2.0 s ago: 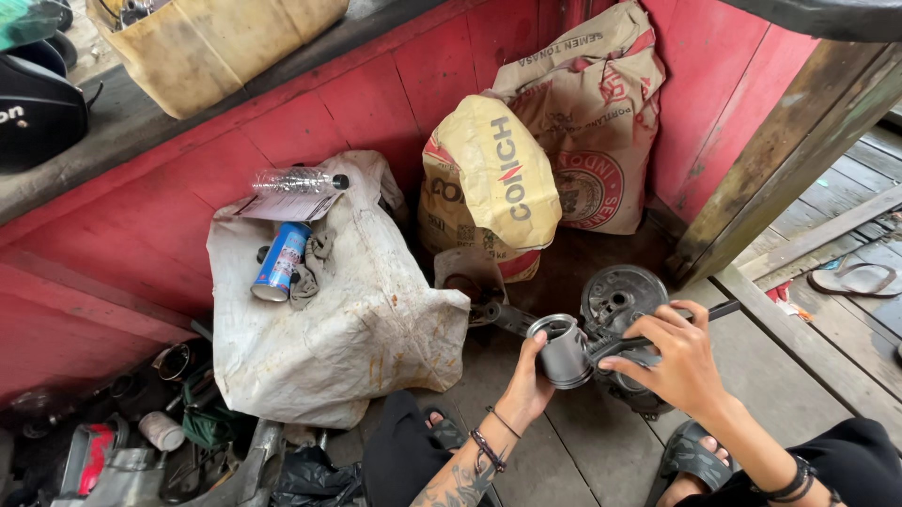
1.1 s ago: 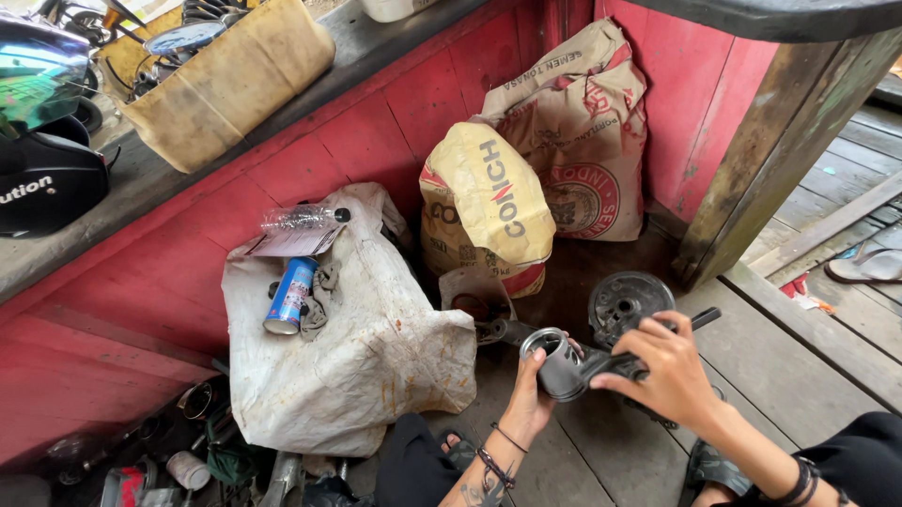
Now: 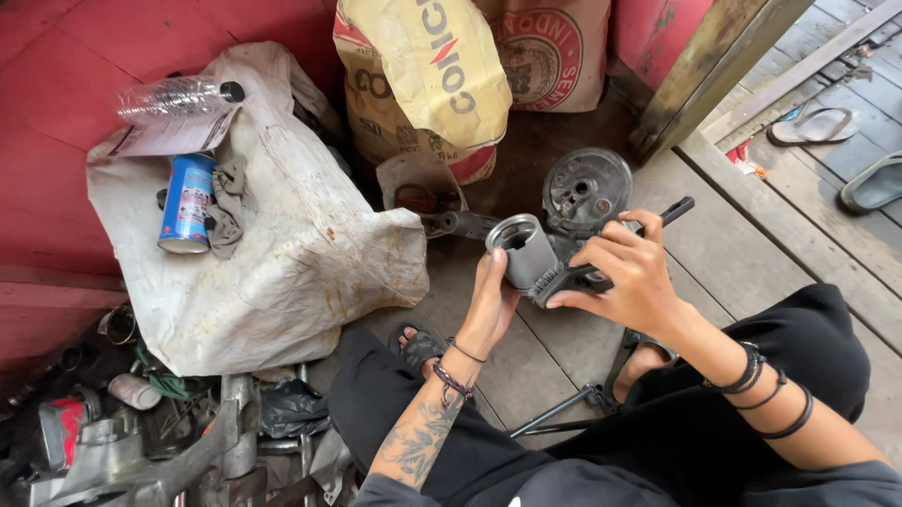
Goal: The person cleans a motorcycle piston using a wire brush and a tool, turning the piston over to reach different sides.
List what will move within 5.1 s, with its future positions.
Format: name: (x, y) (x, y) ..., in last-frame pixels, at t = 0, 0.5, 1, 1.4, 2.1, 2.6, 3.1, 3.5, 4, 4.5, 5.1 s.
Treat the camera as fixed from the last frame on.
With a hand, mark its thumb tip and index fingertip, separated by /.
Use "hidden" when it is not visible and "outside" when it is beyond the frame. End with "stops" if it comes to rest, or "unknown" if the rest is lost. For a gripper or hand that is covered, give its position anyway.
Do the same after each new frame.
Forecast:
black-handled wire brush: (610, 251) (631, 228) (632, 228) (618, 242) (613, 249) (603, 255) (618, 238) (597, 257) (622, 240) (639, 222) (634, 227)
left hand: (501, 241)/(512, 231) (530, 265)/(513, 229) (532, 266)/(528, 230) (523, 265)/(534, 234) (529, 267)/(531, 233) (522, 267)/(529, 237) (528, 271)/(533, 240) (531, 267)/(529, 234) (509, 253)/(528, 230) (519, 253)/(516, 224) (527, 254)/(526, 235)
right hand: (543, 300)/(577, 269) (556, 276)/(596, 242) (559, 280)/(597, 246) (554, 295)/(585, 256) (549, 299)/(580, 266) (545, 319)/(570, 274) (561, 292)/(588, 246) (537, 318)/(568, 281) (550, 295)/(583, 258) (562, 268)/(602, 236) (560, 275)/(597, 241)

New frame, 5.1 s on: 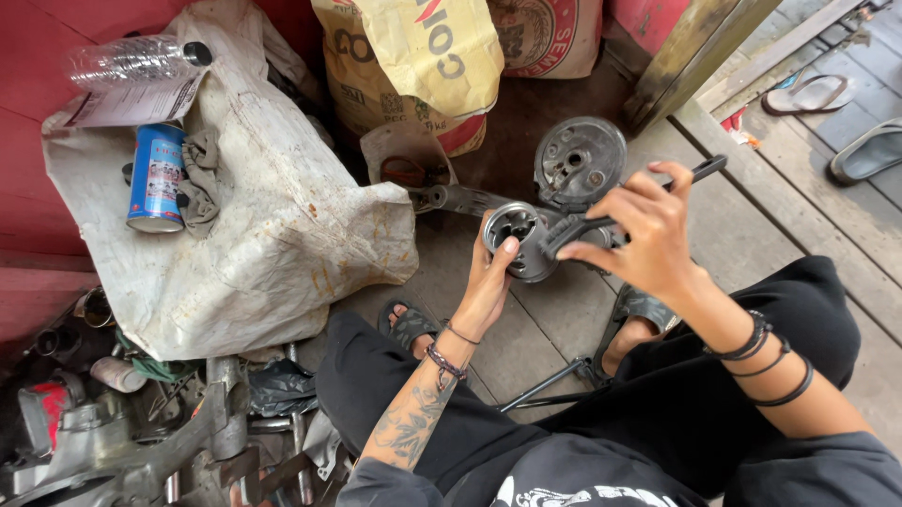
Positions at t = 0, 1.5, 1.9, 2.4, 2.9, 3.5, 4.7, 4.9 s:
silver motorcycle piston: (521, 241) (530, 240) (532, 241) (530, 248) (516, 262) (518, 263) (523, 247) (533, 253)
black-handled wire brush: (631, 206) (611, 228) (632, 206) (615, 227) (619, 221) (618, 221) (625, 217) (646, 200)
left hand: (520, 235)/(519, 215) (519, 240)/(524, 208) (522, 238)/(526, 205) (523, 243)/(534, 221) (517, 257)/(525, 239) (515, 257)/(530, 242) (516, 229)/(522, 203) (543, 238)/(531, 212)
right hand: (554, 256)/(592, 221) (537, 280)/(575, 244) (563, 249)/(601, 213) (554, 283)/(590, 248) (560, 274)/(591, 236) (563, 271)/(591, 236) (555, 280)/(584, 235) (570, 255)/(605, 218)

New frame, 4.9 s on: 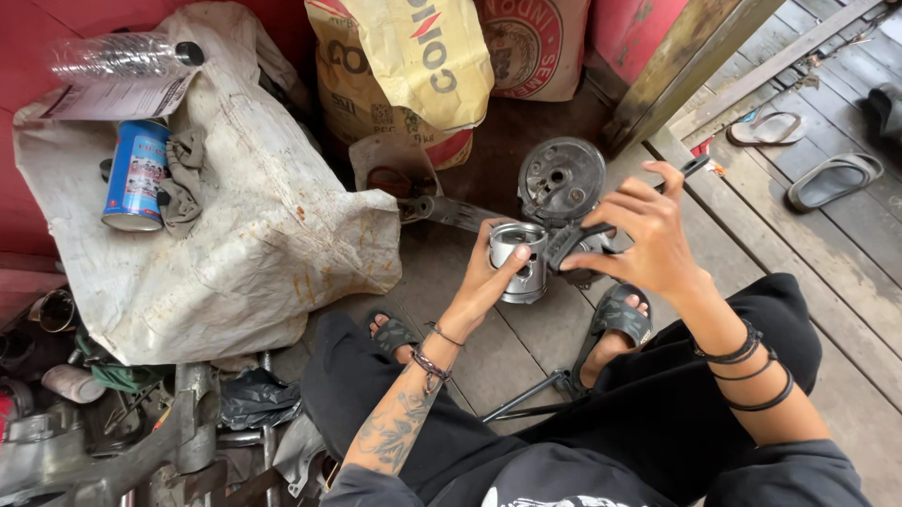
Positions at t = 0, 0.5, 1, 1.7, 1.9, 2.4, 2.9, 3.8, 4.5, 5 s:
silver motorcycle piston: (519, 262) (515, 267) (518, 269) (516, 267) (513, 269) (513, 267) (511, 268) (506, 282) (513, 286) (513, 287)
black-handled wire brush: (627, 213) (621, 220) (623, 222) (621, 226) (594, 248) (658, 206) (618, 224) (608, 238) (590, 260) (594, 260)
left hand: (528, 247)/(517, 222) (533, 252)/(522, 240) (538, 252)/(523, 244) (539, 252)/(523, 245) (536, 253)/(521, 242) (521, 238)/(518, 226) (517, 234)/(522, 229) (503, 247)/(518, 270) (516, 253)/(521, 273) (520, 259)/(524, 272)
right hand: (555, 263)/(589, 229) (549, 277)/(581, 245) (548, 283)/(583, 245) (543, 297)/(578, 259) (531, 313)/(563, 275) (575, 241)/(618, 213) (545, 276)/(579, 242) (538, 298)/(571, 257) (523, 325)/(553, 285) (523, 320)/(561, 282)

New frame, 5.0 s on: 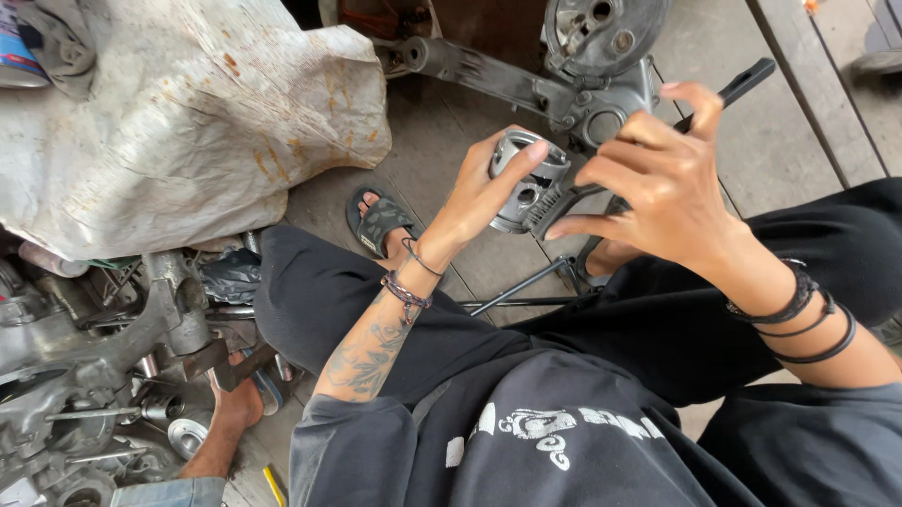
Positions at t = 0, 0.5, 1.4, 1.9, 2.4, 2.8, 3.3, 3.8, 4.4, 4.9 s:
silver motorcycle piston: (528, 182) (540, 157) (541, 131) (538, 125) (549, 127) (552, 131) (538, 126) (552, 115) stops
black-handled wire brush: (648, 151) (668, 125) (695, 90) (675, 105) (679, 114) (726, 76) (683, 105) (681, 113) (688, 96) (680, 103)
left hand: (543, 145)/(544, 160) (509, 131)/(545, 110) (532, 138)/(531, 74) (541, 137)/(529, 81) (547, 134)/(543, 81) (546, 136)/(544, 80) (522, 129)/(527, 78) (535, 120)/(552, 72) (548, 117)/(546, 49) (550, 111)/(547, 49)
right hand: (538, 230)/(594, 178) (578, 198)/(614, 144) (590, 155)/(641, 97) (575, 178)/(619, 121) (580, 180)/(628, 133) (613, 136)/(668, 90) (571, 173)/(624, 117) (571, 185)/(619, 130) (584, 163)/(636, 104) (580, 169)/(637, 109)

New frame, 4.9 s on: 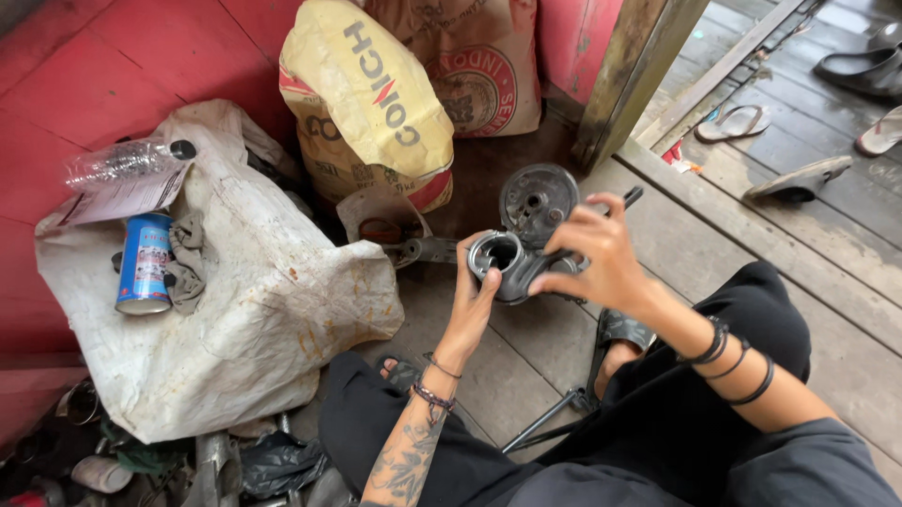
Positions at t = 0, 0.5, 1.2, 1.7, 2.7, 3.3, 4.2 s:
black-handled wire brush: (572, 246) (566, 250) (581, 237) (575, 247) (592, 227) (614, 204) (591, 223)
left hand: (494, 265)/(487, 233) (471, 267)/(475, 228) (495, 281)/(479, 228) (460, 269)/(479, 233) (451, 256)/(477, 228) (498, 248)/(467, 235) (475, 256)/(495, 249)
right hand: (525, 297)/(550, 255) (523, 308)/(545, 267) (530, 280)/(558, 250) (531, 303)/(550, 263) (539, 276)/(567, 242) (557, 237)/(588, 215) (546, 245)/(561, 228)

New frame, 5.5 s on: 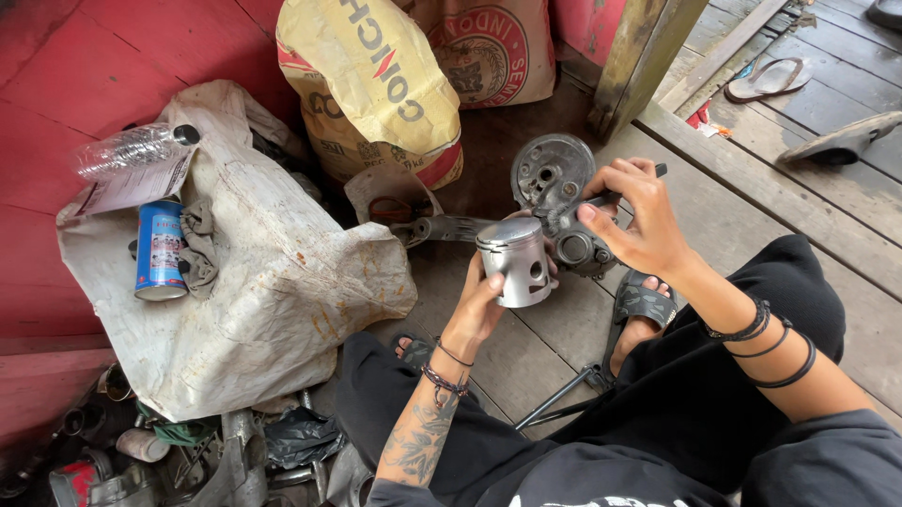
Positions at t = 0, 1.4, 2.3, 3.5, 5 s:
silver motorcycle piston: (514, 261) (522, 244) (506, 233) (505, 238) (506, 257)
black-handled wire brush: (609, 196) (596, 223) (604, 198) (593, 217) (590, 211)
left hand: (497, 283)/(526, 212) (549, 272)/(493, 199) (539, 252)/(460, 194) (543, 259)/(463, 194) (503, 278)/(520, 203)
right hand: (574, 209)/(585, 207) (548, 272)/(573, 234) (549, 227)/(571, 205) (538, 253)/(564, 230) (572, 218)/(566, 206)

